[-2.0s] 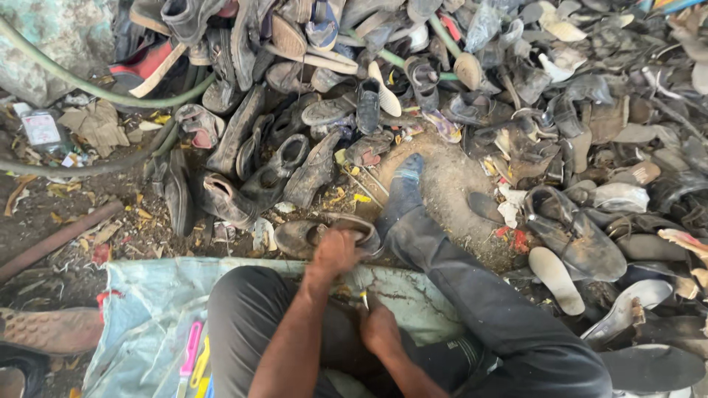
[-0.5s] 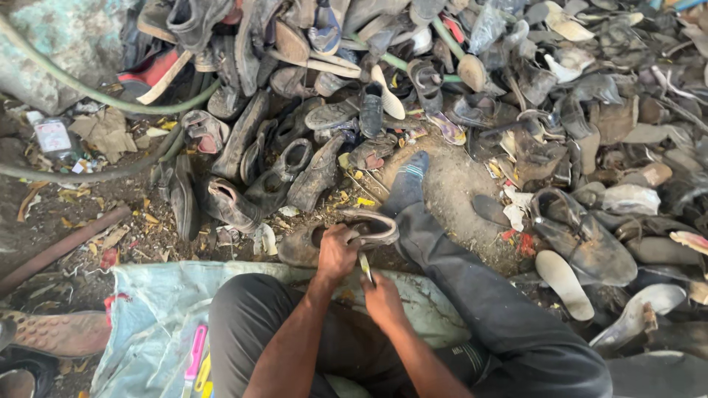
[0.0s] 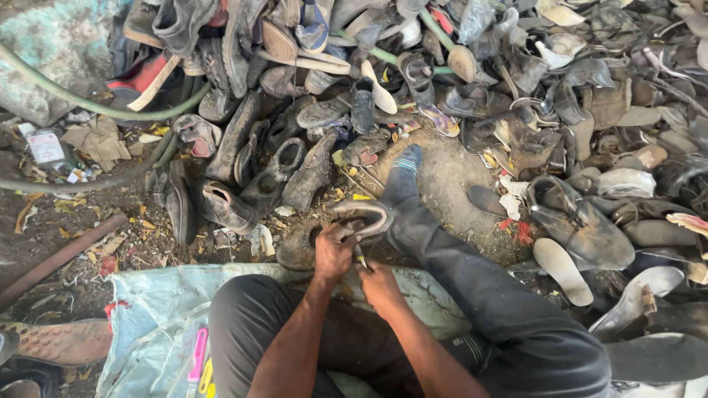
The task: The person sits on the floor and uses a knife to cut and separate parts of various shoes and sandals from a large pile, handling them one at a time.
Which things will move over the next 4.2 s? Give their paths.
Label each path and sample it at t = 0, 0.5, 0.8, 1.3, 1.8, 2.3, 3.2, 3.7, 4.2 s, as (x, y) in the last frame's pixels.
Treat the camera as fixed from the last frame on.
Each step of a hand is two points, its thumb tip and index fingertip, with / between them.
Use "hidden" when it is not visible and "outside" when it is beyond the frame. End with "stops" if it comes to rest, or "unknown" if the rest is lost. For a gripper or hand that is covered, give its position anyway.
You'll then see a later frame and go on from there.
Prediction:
yellow-handled knife: (362, 260) (354, 265) (360, 293) (370, 289) (367, 287) (377, 271) (369, 293) (362, 324) (347, 332)
brown loafer (upper): (335, 232) (334, 228) (336, 233) (340, 242) (345, 236) (365, 230) (360, 225) (362, 232) (349, 235)
left hand: (358, 238)/(354, 232) (352, 232)/(350, 228) (344, 232)/(338, 223) (329, 262)/(330, 255) (339, 268)/(334, 261) (362, 258)/(358, 252) (365, 253)/(363, 248) (365, 244)/(367, 247) (342, 235)/(344, 239)
right hand: (360, 273)/(360, 273) (352, 283)/(353, 281) (360, 310)/(363, 304) (369, 299)/(368, 290) (367, 299)/(367, 293) (380, 283)/(376, 276) (368, 303)/(365, 308) (358, 334)/(357, 334) (339, 349)/(336, 352)

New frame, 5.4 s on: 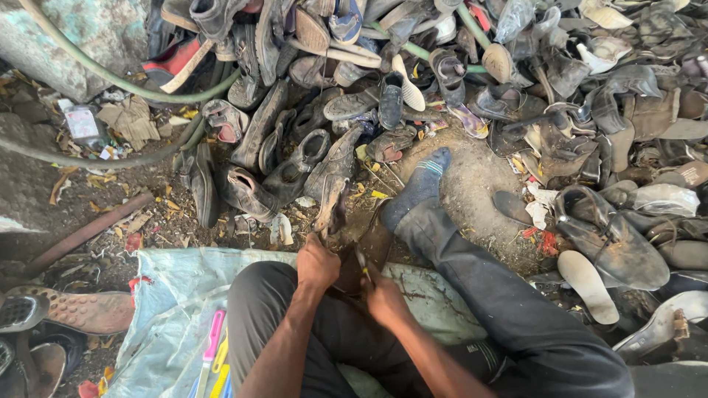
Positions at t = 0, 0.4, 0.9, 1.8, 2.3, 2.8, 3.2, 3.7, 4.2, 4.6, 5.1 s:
yellow-handled knife: (364, 266) (358, 276) (364, 286) (359, 286) (413, 301) (399, 346) (408, 312) (394, 288) (387, 287) (387, 282) (386, 290)
brown loafer (upper): (336, 219) (334, 225) (328, 237) (325, 257) (294, 255) (298, 273) (255, 242) (372, 236) (363, 223) (320, 121) hidden
left hand: (327, 250)/(319, 244) (323, 251)/(314, 247) (325, 275)/(309, 272) (323, 286)/(312, 276) (318, 285)/(307, 282) (281, 288)/(265, 284) (307, 238)/(291, 228) (362, 271)/(358, 242) (335, 249)/(334, 243) (299, 153)/(296, 148) (584, 324)/(578, 259)
right hand: (365, 278)/(365, 258) (362, 287)/(358, 272) (372, 302)/(369, 294) (367, 299)/(353, 274) (419, 329)/(417, 304) (408, 355)/(399, 340) (408, 318)/(409, 302) (396, 305)/(397, 285) (391, 310)/(398, 285) (390, 303)/(395, 279) (391, 305)/(392, 287)

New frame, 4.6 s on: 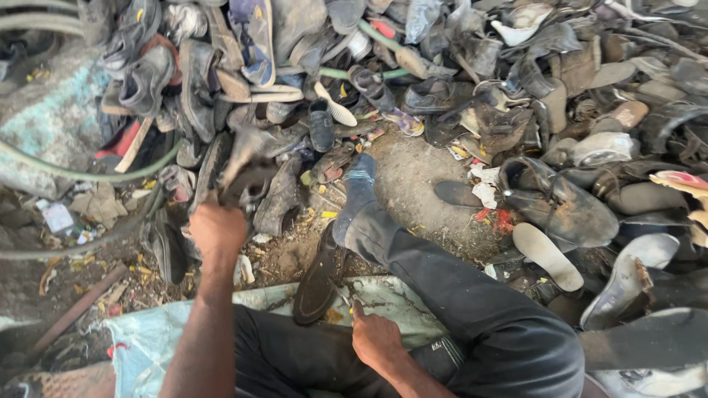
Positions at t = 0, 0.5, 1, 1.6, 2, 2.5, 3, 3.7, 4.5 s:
yellow-handled knife: (350, 304) (350, 312) (354, 303) (354, 293) (358, 295) (360, 281) (355, 285) (313, 281) (311, 278)
dark brown shoe sole: (319, 276) (319, 276) (325, 277) outside outside outside hidden hidden hidden
dusty dark shoe with pinkish lining: (199, 251) (199, 251) (199, 251) (199, 251) (189, 239) (279, 251) (316, 261) (298, 259) (300, 260)
left hand: (229, 202)/(227, 198) (510, 309)/(492, 245) (319, 286)/(311, 289) outside/(29, 397) (212, 236)/(201, 244) (282, 283)/(280, 278) (303, 278)/(303, 278) stops
right hand: (355, 325)/(357, 300) (356, 327)/(357, 308) (360, 323)/(363, 305) (358, 317)/(364, 297) (362, 316)/(369, 301) (362, 306)/(367, 288) (354, 315)/(357, 299) (318, 298)/(324, 276) (321, 301)/(320, 271)

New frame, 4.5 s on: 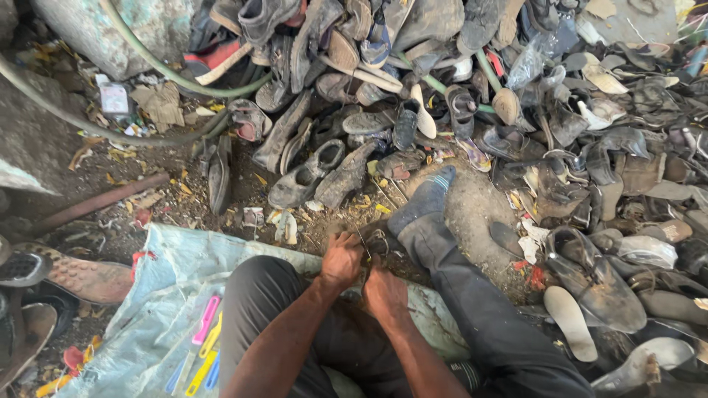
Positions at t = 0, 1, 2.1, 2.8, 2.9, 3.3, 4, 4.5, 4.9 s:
yellow-handled knife: (370, 263) (387, 296) (382, 272) (386, 290) (386, 289) (378, 296) (378, 288) (371, 271) (364, 271)
right hand: (372, 287)/(379, 260) (394, 321)/(397, 296) (389, 291)/(389, 290) (391, 309)/(392, 286) (388, 307)/(390, 284) (381, 305)/(382, 300) (378, 298)/(377, 299) (368, 271)/(368, 280) (365, 278)/(357, 281)

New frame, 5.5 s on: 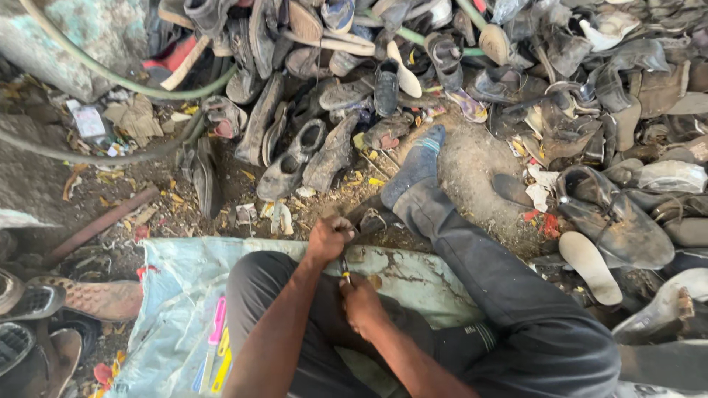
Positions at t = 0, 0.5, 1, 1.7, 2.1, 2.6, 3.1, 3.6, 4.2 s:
yellow-handled knife: (345, 271) (343, 273) (379, 301) (397, 305) (408, 309) (407, 306) (405, 301) (405, 309) (424, 310)
dusty dark shoe with pinkish lining: (361, 221) (363, 224) (382, 228) (393, 236) (400, 236) (403, 240) (405, 243) (407, 248) (369, 250)
left hand: (352, 234)/(350, 229) (352, 235)/(350, 230) (384, 250)/(377, 241) (412, 261)/(409, 255) (424, 256)/(427, 256) (418, 247)/(418, 248) (409, 241)/(413, 241) (417, 278)/(419, 269) (399, 279)/(411, 265)
right hand: (343, 277)/(339, 281) (341, 282)/(340, 291) (376, 305)/(371, 312) (391, 315)/(394, 312) (399, 320)/(405, 314) (396, 318)/(400, 315) (395, 307)/(390, 312) (397, 316)/(395, 321) (418, 319)/(419, 320)

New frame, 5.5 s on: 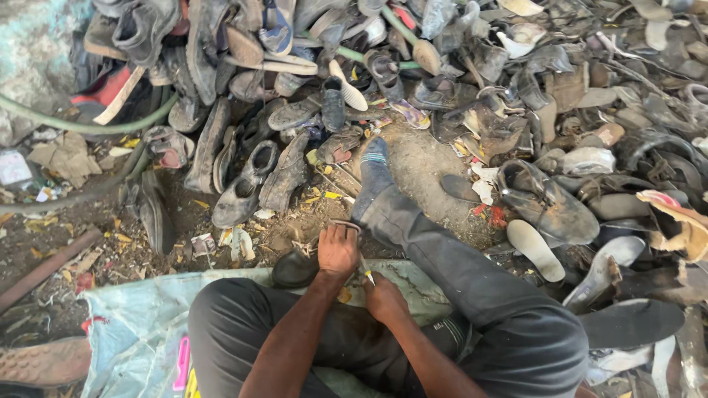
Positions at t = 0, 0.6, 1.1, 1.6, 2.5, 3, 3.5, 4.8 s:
yellow-handled knife: (367, 272) (358, 256) (354, 261) (349, 270) (338, 288) (339, 297) (363, 289) (354, 300)
dusty dark shoe with pinkish lining: (310, 259) (303, 251) (301, 254) (312, 244) (311, 245) (317, 244) (333, 226) (334, 232)
left hand: (356, 239)/(352, 232) (346, 234)/(342, 232) (349, 235)/(343, 231) (350, 233)/(341, 229) (348, 227)/(340, 224) (343, 258)/(330, 230) (353, 234)/(326, 215) (354, 224)/(327, 215)
right hand: (366, 282)/(370, 279) (358, 264)/(360, 265) (354, 276)/(357, 276) (348, 282)/(354, 277) (338, 295)/(341, 293) (340, 309)/(342, 309) (362, 298)/(366, 297) (354, 311)/(362, 323)

